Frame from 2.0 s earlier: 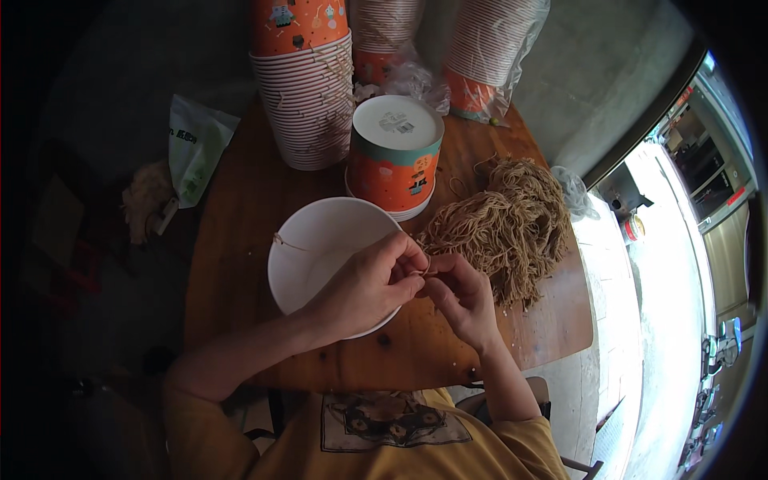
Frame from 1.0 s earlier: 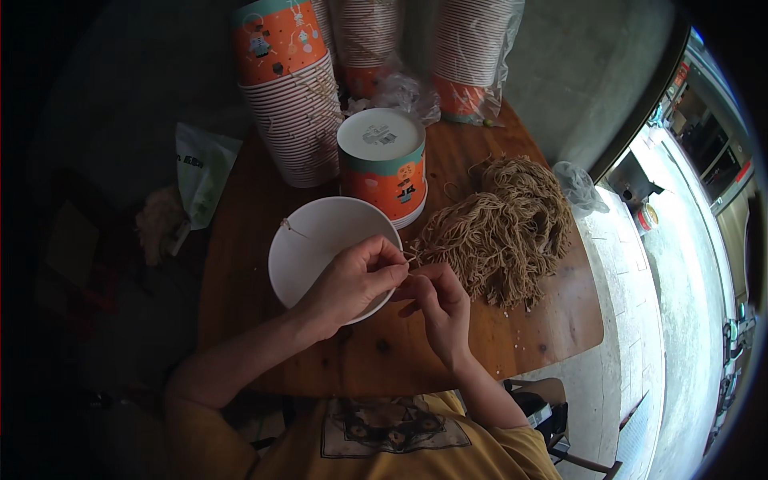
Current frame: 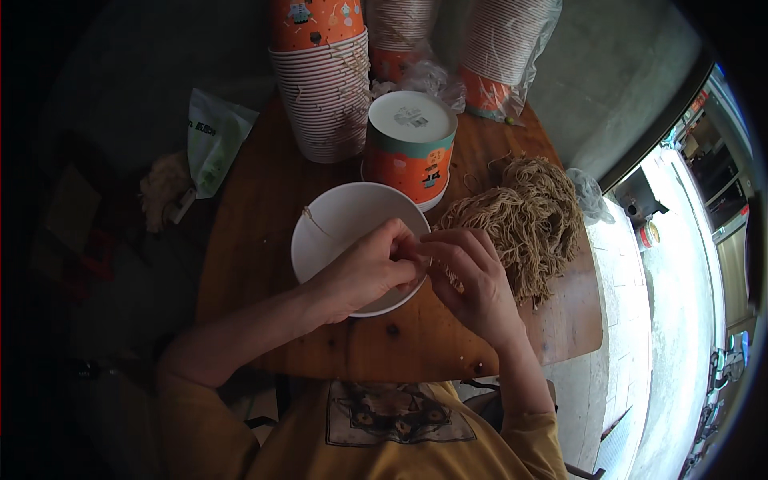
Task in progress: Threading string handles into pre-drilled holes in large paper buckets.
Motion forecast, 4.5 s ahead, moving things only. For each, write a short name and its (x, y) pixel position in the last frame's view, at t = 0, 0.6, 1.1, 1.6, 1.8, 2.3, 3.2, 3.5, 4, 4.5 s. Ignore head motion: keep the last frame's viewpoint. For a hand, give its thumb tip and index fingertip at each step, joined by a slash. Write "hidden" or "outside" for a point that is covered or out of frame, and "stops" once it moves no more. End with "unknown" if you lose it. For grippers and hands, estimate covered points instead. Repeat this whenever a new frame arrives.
piece of brown twine: (324, 229) (319, 227) (318, 224) (320, 223) (317, 225) (365, 231) (375, 243) (376, 243) (366, 239) (372, 243)
left hand: (419, 270)/(416, 255) (409, 283)/(411, 264) (403, 287)/(403, 273) (404, 294)/(406, 273) (407, 291)/(404, 274) (396, 291)/(396, 270) (400, 292)/(394, 286) (399, 292)/(391, 284) (405, 293)/(402, 276) (407, 296)/(403, 277)
right hand: (439, 271)/(429, 250) (428, 276)/(429, 270) (422, 285)/(413, 271) (428, 283)/(424, 277) (425, 275)/(418, 270) (410, 297)/(419, 286) (413, 292)/(421, 287) (413, 294)/(421, 286) (421, 294)/(426, 284) (425, 298)/(430, 288)

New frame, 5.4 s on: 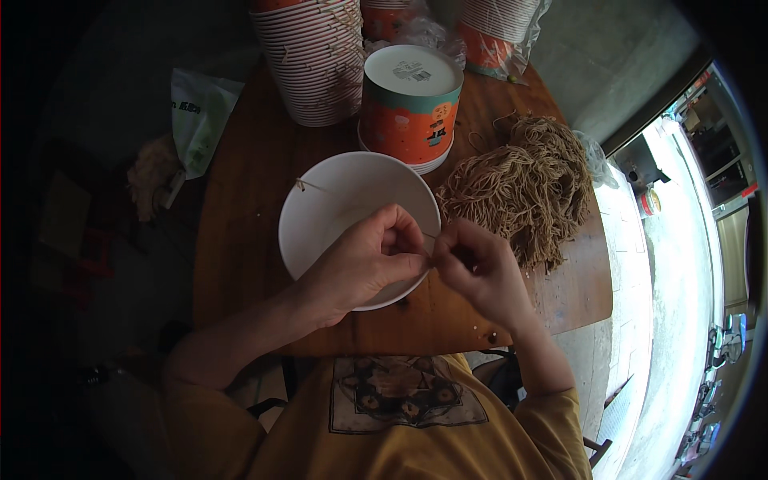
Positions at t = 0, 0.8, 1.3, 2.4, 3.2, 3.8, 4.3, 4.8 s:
piece of brown twine: (374, 210) (375, 209) (376, 208) (377, 209) (388, 212) stops
left hand: (426, 263)/(417, 245) (427, 263)/(416, 245) (425, 260)/(417, 242) (425, 260)/(419, 245) (423, 264)/(415, 257) (418, 262)/(416, 254) (423, 270)/(414, 263) (428, 270)/(425, 262)

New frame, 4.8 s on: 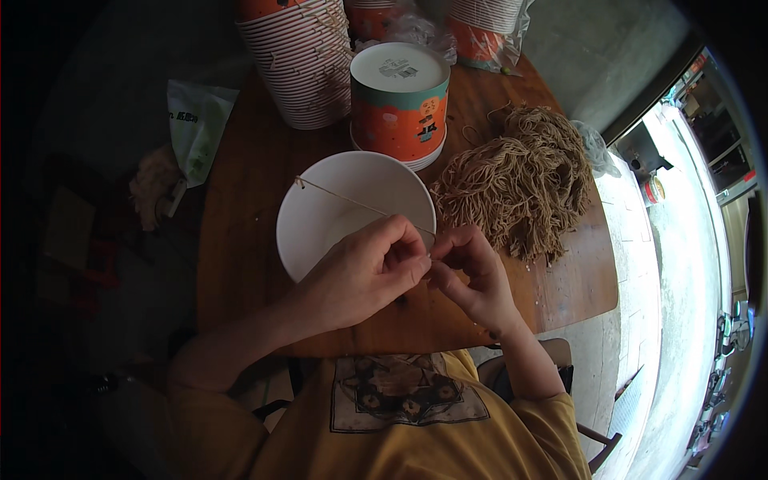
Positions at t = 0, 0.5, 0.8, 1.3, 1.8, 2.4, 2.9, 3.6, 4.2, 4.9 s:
left hand: (421, 267)/(419, 258) (418, 268)/(421, 251) (420, 267)/(421, 255) (421, 254)/(420, 259) (421, 254)/(420, 260) (421, 251)/(421, 255) (420, 262)/(410, 253) (407, 255)/(407, 245) (408, 252)/(412, 237) (404, 260)/(404, 243)
right hand: (432, 270)/(440, 250) (436, 272)/(444, 248) (437, 273)/(444, 247) (434, 272)/(440, 256) (435, 260)/(437, 256) (441, 254)/(437, 250) (443, 253)/(438, 249) (424, 274)/(434, 248) (427, 263)/(436, 252) (435, 272)/(440, 256)

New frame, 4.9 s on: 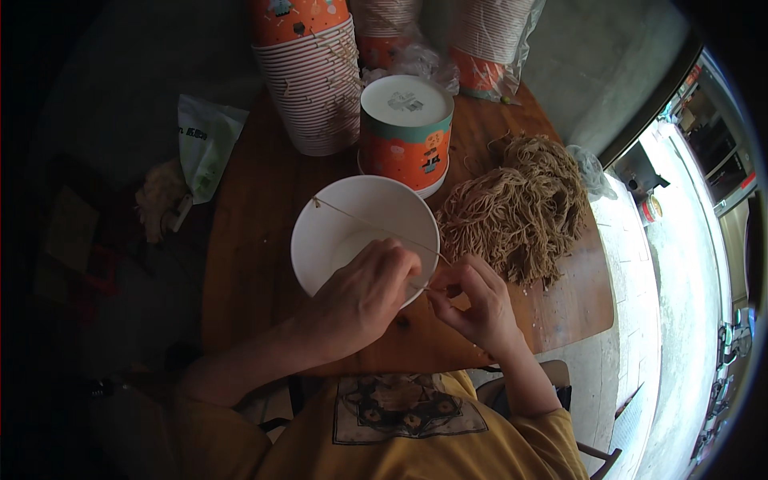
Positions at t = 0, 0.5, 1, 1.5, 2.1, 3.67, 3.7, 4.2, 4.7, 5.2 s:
orange paper bucket: (364, 242) (364, 244) (357, 238) (355, 230) (322, 71) (299, 5) stops
orange paper bucket: (404, 134) (404, 134) (404, 134) (404, 134) hidden (404, 133) (403, 132) (416, 120) (416, 116) (447, 78)
piece of brown twine: (395, 235) (390, 232) (382, 236) (378, 247) hidden hidden hidden hidden hidden hidden
left hand: (408, 286)/(408, 270) (414, 307)/(431, 273) (402, 305)/(420, 280) (387, 295)/(409, 280) outside (393, 189)/(364, 140) (393, 188)/(363, 140) (398, 173)/(371, 135) (379, 152)/(368, 140) (372, 137)/(369, 131)
right hand: (436, 297)/(441, 282) (460, 285)/(459, 268) (440, 308)/(440, 299) (443, 314)/(450, 312) (435, 183)/(451, 21) (383, 120)/(375, 77) (383, 118)/(376, 76) (399, 112)/(393, 70) (409, 96)/(408, 60) (461, 41)/(461, 15)

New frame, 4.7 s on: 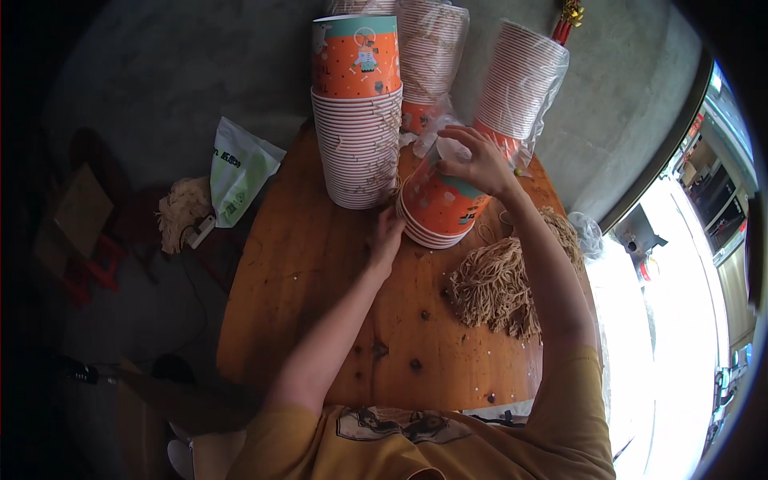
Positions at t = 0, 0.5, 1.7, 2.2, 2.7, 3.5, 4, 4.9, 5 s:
orange paper bucket: (446, 187) (476, 158) (373, 256) stops
piece of brown twine: hidden hidden hidden hidden (490, 265) (508, 273) (449, 324) (408, 327) (404, 327)
left hand: (409, 213)/(398, 200) (403, 199)/(399, 191) (387, 300)/(399, 281) (373, 287)/(391, 269) (438, 306)/(455, 290) (492, 290)/(497, 283) (437, 333)/(440, 328) (399, 347)/(398, 331) (390, 341)/(389, 319)
right hand: (444, 170)/(446, 135) (494, 129)/(496, 101) (488, 276)/(486, 269) (494, 265)/(488, 265) (494, 252)/(492, 253) (530, 264)/(524, 260) (459, 317)/(454, 309) (416, 319)/(411, 314) (413, 320)/(409, 313)

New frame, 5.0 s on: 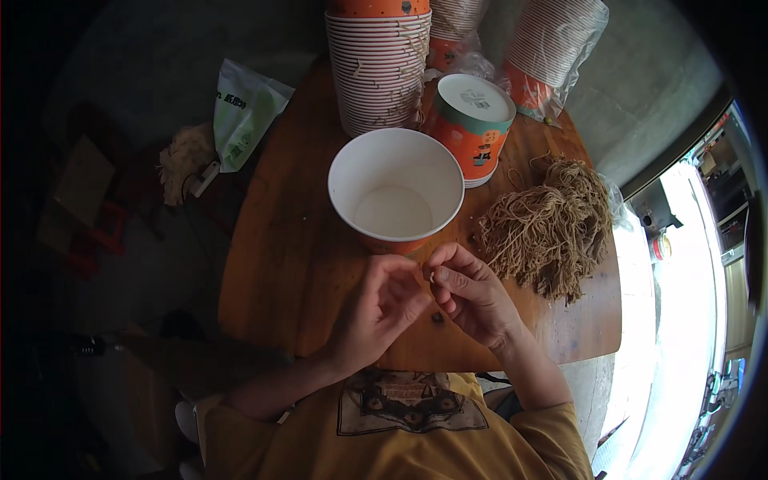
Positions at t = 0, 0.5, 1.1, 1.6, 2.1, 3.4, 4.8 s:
orange paper bucket: (396, 191) (396, 191) (396, 191) (396, 194) (398, 199) (416, 203) (412, 205)
piece of brown twine: (432, 277) (427, 291) (425, 273) (444, 238) (430, 220) (476, 237) (489, 215)
left hand: (415, 292)/(414, 267) (426, 318)/(441, 280) (328, 197)/(342, 186) (390, 215)/(396, 198) (409, 230)/(424, 196) (463, 217)/(460, 220) (478, 215)/(478, 222)
right hand: (442, 269)/(437, 261) (438, 283)/(435, 267) (428, 282)/(425, 279) (448, 244)/(456, 245) (436, 232)/(446, 228) (480, 247)/(489, 229) (487, 260)/(493, 247)

